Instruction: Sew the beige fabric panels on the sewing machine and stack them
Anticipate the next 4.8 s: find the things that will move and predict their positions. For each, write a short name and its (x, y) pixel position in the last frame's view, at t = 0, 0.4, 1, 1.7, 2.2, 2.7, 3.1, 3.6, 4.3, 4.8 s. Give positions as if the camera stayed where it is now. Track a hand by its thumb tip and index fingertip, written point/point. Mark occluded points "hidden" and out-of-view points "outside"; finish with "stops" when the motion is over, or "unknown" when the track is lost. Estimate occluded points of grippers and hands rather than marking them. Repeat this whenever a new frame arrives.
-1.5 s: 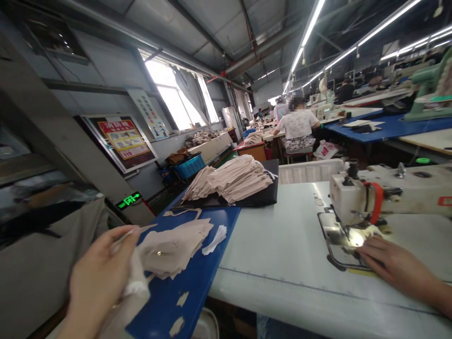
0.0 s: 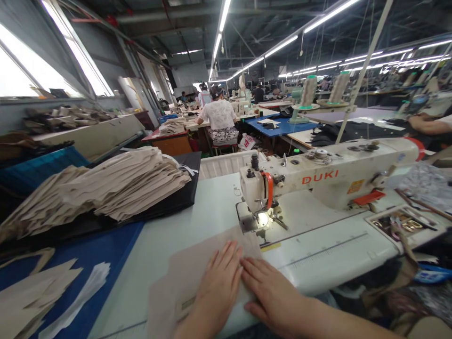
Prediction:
beige fabric panel with zipper: (201, 285) (203, 275) (209, 276) (205, 270) stops
small white label: hidden hidden hidden hidden hidden hidden (90, 283) (175, 260) (246, 241) (239, 241)
left hand: (235, 269)/(242, 250) (240, 263)/(242, 245) (161, 280)/(171, 262) (73, 314)/(83, 313) (67, 317)/(77, 312) (71, 311)/(83, 308) (91, 292)/(99, 283) (227, 244)/(231, 244) (238, 248)/(245, 249) (244, 244)/(252, 245)
right hand: (248, 307)/(237, 273) (254, 288)/(250, 251) (255, 292)/(244, 263) (256, 283)/(248, 262) (256, 283)/(249, 265) (254, 283)/(248, 266) (251, 288)/(243, 266) (249, 297)/(244, 258) (258, 296)/(249, 262) (259, 288)/(250, 262)

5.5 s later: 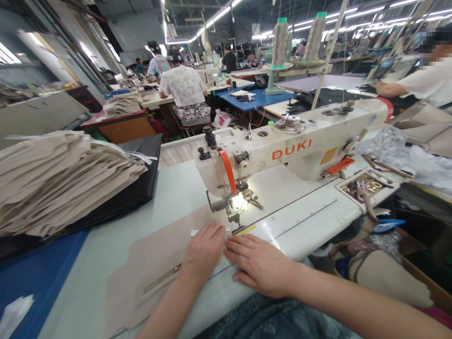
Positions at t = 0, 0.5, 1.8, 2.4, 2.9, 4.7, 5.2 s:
beige fabric panel with zipper: (162, 270) (163, 269) (178, 244) (177, 241) (178, 236) outside hidden
small white label: (209, 233) (210, 234) (216, 213) (216, 212) (214, 207) hidden hidden
left hand: (218, 234)/(227, 232) (219, 234)/(228, 232) (231, 217)/(234, 210) (230, 217)/(234, 209) (227, 210)/(230, 206) outside outside
right hand: (231, 281)/(222, 254) (233, 263)/(226, 250) (235, 213)/(236, 215) (234, 213)/(237, 216) (234, 212)/(238, 216) (240, 227)/(234, 224) (238, 230)/(235, 224)

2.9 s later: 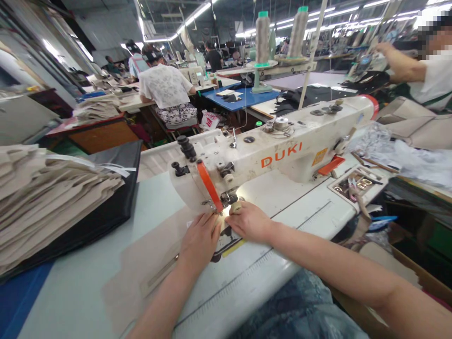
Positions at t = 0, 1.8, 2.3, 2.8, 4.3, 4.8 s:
beige fabric panel with zipper: (161, 264) outside hidden hidden hidden hidden
beige fabric panel with zipper: hidden hidden hidden hidden outside (133, 331)
left hand: (218, 224)/(222, 218) outside unknown
right hand: (226, 225)/(231, 229) (234, 241)/(227, 238) (232, 246)/(228, 238) (232, 242)/(230, 238) (220, 304)/(207, 292) (227, 287)/(216, 280)

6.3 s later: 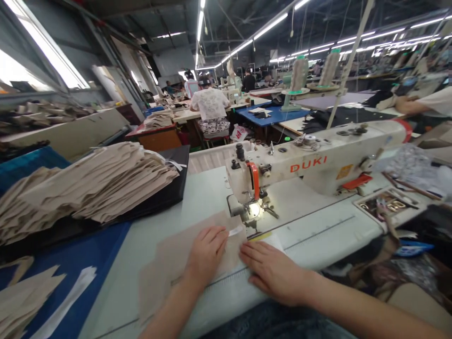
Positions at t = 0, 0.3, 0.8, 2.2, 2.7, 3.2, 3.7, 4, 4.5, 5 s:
beige fabric panel with zipper: (189, 266) (189, 266) (189, 266) (191, 257) (196, 250) (205, 241) (206, 237) (206, 235) stops
small white label: (234, 231) (235, 234) (240, 236) (225, 232) (227, 227) (232, 219) (234, 217) (235, 216) (234, 216) (234, 212)
left hand: (225, 238)/(230, 237) (226, 237)/(232, 238) (232, 237)/(241, 236) (237, 237)/(242, 235) (242, 231)/(245, 225) (246, 222)/(249, 217) (248, 221)/(252, 215) (249, 221)/(252, 214) (247, 223)/(251, 215) (245, 218)/(249, 212)
right hand: (248, 281)/(238, 256) (247, 282)/(237, 257) (247, 281)/(238, 257) (246, 239)/(244, 234) (247, 229)/(248, 227) (250, 219)/(251, 220) (252, 218)/(252, 220) stops

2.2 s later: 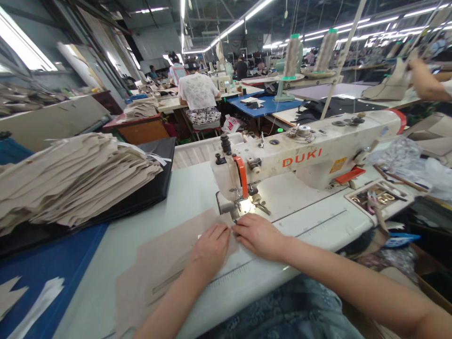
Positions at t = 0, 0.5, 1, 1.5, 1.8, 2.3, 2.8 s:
beige fabric panel with zipper: (171, 266) (178, 257) (189, 245) (190, 242) (190, 240) stops
small white label: (213, 233) (216, 227) (221, 218) (223, 215) (224, 214) (223, 215) (223, 211)
left hand: (226, 237)/(232, 234) (231, 231)/(235, 224) (236, 221)/(239, 215) (238, 220)/(242, 213) (239, 220)/(243, 212) (237, 222)/(242, 213) (235, 216)/(239, 210)
right hand: (236, 239)/(233, 234) (237, 228)/(238, 225) (241, 217)/(241, 218) (242, 216)/(243, 218) stops

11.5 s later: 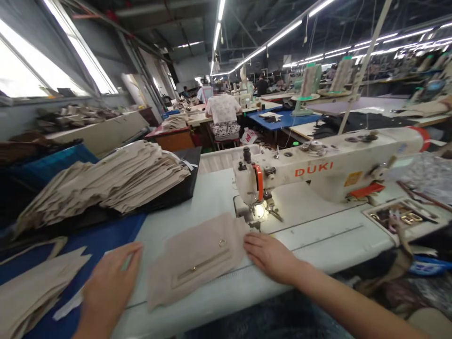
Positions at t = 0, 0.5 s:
small white label: (117, 252) (241, 232)
left hand: (154, 249)/(160, 247) (235, 235)/(241, 239)

